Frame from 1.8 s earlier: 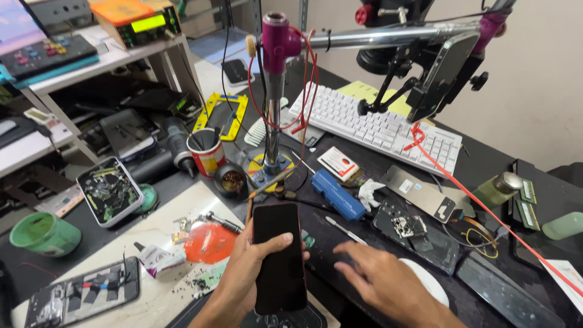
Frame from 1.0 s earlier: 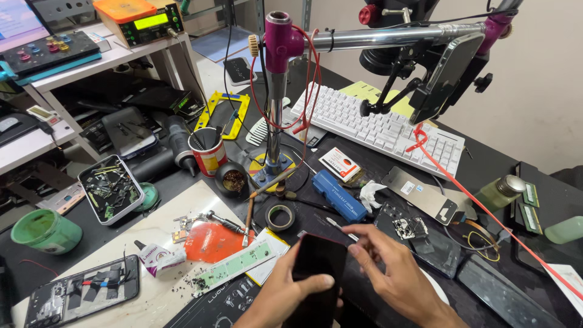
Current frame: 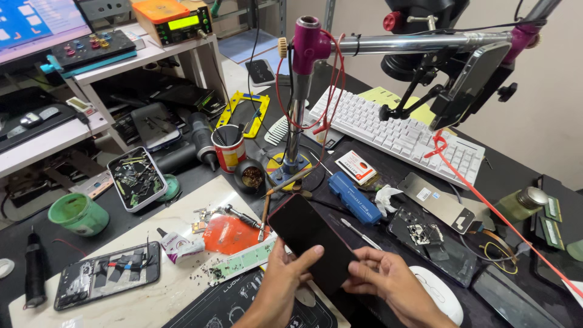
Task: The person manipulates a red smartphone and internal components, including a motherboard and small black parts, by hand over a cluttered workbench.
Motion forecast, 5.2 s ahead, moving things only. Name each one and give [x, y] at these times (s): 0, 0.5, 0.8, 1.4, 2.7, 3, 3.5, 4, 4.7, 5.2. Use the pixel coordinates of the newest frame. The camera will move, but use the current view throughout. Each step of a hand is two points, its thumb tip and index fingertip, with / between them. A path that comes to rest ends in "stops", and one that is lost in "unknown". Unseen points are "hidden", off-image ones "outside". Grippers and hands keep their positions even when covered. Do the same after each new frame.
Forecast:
red smartphone: [312, 242] [305, 239] [305, 243] [303, 243] [286, 261] [288, 266] [280, 278] [311, 270] [371, 257] [370, 266]
left hand: [320, 249]/[305, 225] [309, 245]/[294, 218] [310, 249]/[298, 223] [308, 247]/[297, 222] [289, 267]/[276, 246] [293, 279]/[282, 248] [304, 293]/[299, 254] [328, 289]/[325, 248] [353, 224]/[359, 223] [368, 281]/[376, 255]
right hand: [355, 266]/[346, 262] [390, 228]/[375, 229] [392, 228]/[377, 223] [406, 227]/[398, 237] [337, 244]/[331, 235] [318, 279]/[314, 270] [315, 294]/[319, 286] [353, 258]/[344, 241] [390, 223]/[378, 221] [375, 237]/[364, 233]

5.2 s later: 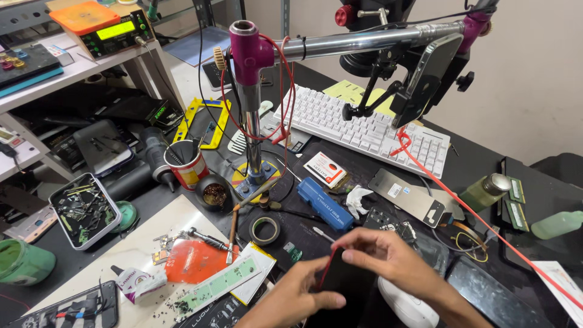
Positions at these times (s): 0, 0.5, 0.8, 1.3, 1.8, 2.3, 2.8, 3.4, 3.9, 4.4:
red smartphone: [344, 287] [345, 280] [340, 276] [295, 252] [285, 250] [289, 259] [300, 275] [344, 314] [349, 308] [274, 264]
left hand: [344, 304]/[350, 272] [348, 302]/[348, 258] [338, 300]/[341, 260] [306, 255]/[304, 222] [300, 245]/[302, 220] [303, 254]/[304, 222] [319, 278]/[304, 201] outside/[356, 270] outside/[342, 255] [291, 264]/[282, 202]
right hand: [347, 256]/[336, 251] [345, 253]/[339, 254] [355, 241]/[347, 245] [350, 244]/[366, 259] [363, 208]/[353, 190] [371, 213]/[358, 186] [366, 220]/[347, 203] [331, 293]/[332, 282] [354, 247]/[342, 233] [360, 240]/[349, 227]

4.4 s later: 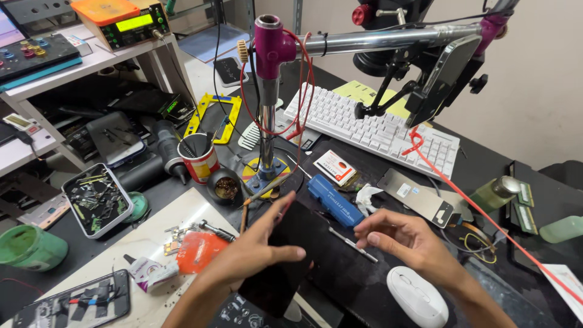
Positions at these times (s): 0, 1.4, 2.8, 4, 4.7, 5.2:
red smartphone: [284, 258] [67, 193] [146, 195] [334, 270] [331, 262] [328, 265]
silver and black precision screwdriver: [220, 232] [218, 235] hidden [225, 213] stops
left hand: [302, 259]/[293, 198] [84, 187]/[58, 123] [159, 190]/[148, 128] [340, 291]/[340, 242] [330, 271]/[349, 243] [335, 272]/[351, 246]
right hand: [371, 238]/[360, 225] [235, 248]/[205, 232] [268, 310]/[270, 292] [361, 257]/[356, 254] [381, 272]/[386, 264] [361, 285]/[365, 278]

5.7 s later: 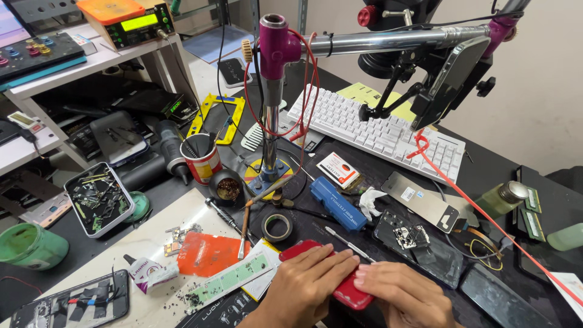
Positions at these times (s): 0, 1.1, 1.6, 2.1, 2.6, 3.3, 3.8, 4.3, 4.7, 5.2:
red smartphone: [332, 275] [355, 268] [370, 228] [317, 263] [267, 227] [273, 233] [306, 263] [317, 274] [323, 279] [330, 276]
left hand: [330, 289]/[352, 257] [325, 282]/[341, 256] [340, 269]/[317, 274] [323, 244]/[326, 232] [271, 207]/[275, 197] [276, 210]/[279, 202] [317, 248]/[317, 239] [331, 261]/[328, 250] [338, 265]/[333, 257] [335, 254]/[340, 247]
right hand: [364, 281]/[363, 277] [374, 281]/[371, 266] [400, 232]/[397, 221] [356, 272]/[352, 264] [392, 241]/[381, 202] [364, 272]/[374, 289] [388, 319]/[390, 325] outside outside [348, 308]/[335, 283]

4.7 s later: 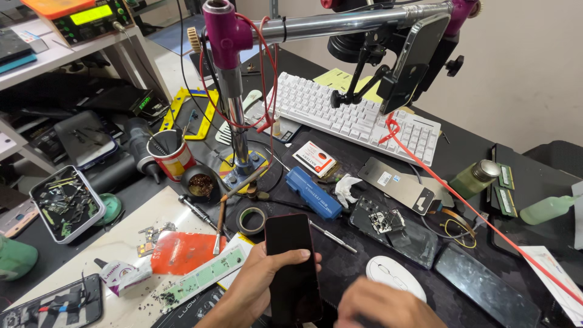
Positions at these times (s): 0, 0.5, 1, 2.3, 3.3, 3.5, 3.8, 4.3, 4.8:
red smartphone: [293, 269] [302, 265] [330, 237] [296, 266] [284, 265] [287, 266] [287, 268] [295, 268] [302, 272]
left hand: [307, 254]/[305, 246] [302, 243]/[309, 236] [264, 220]/[271, 243] [301, 246]/[306, 231] [290, 242]/[292, 231] [292, 242]/[294, 232] [294, 243]/[296, 234] [300, 248]/[301, 238] [310, 252]/[310, 243]
right hand: [345, 317]/[349, 313] [323, 295]/[311, 272] [348, 270]/[337, 241] [321, 299]/[307, 281] [411, 251]/[419, 202] [398, 255]/[415, 207] [364, 290]/[393, 227] [423, 265]/[424, 209] [454, 244]/[457, 211]

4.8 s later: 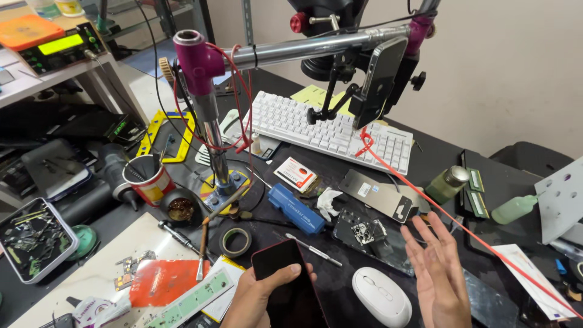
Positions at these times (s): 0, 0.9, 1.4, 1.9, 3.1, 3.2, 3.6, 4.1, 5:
red smartphone: [289, 290] [321, 263] [319, 300] [370, 294] [404, 299] [412, 307] [463, 306] [452, 254] [475, 250]
left hand: [295, 268]/[295, 259] [253, 237]/[262, 255] [328, 321]/[336, 296] [386, 295]/[389, 285] [417, 302]/[414, 287] [429, 309]/[421, 289] [485, 323]/[469, 296] outside [401, 228]/[419, 226]
right hand: [432, 250]/[433, 218] [349, 284]/[342, 261] [360, 294]/[331, 276] [435, 285]/[457, 294] outside/[443, 301] outside/[438, 291] outside/[473, 281] [450, 278]/[468, 234] [476, 280]/[469, 234]

